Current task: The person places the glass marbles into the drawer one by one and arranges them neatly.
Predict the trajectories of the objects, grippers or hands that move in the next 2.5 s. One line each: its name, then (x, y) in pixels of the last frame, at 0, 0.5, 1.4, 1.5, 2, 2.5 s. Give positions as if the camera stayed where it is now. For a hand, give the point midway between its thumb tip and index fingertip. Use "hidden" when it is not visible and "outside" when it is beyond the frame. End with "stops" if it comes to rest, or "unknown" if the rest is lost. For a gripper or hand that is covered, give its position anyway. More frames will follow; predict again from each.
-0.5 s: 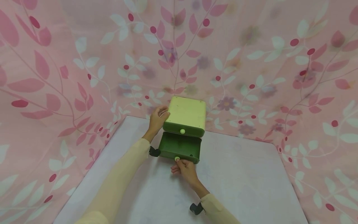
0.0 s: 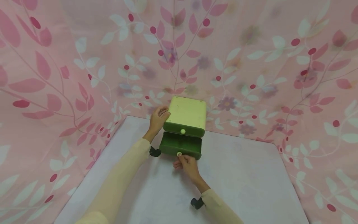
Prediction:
green drawer with round knob: (181, 147) (182, 144) (182, 140) stops
right hand: (176, 158) (177, 153) (178, 145) stops

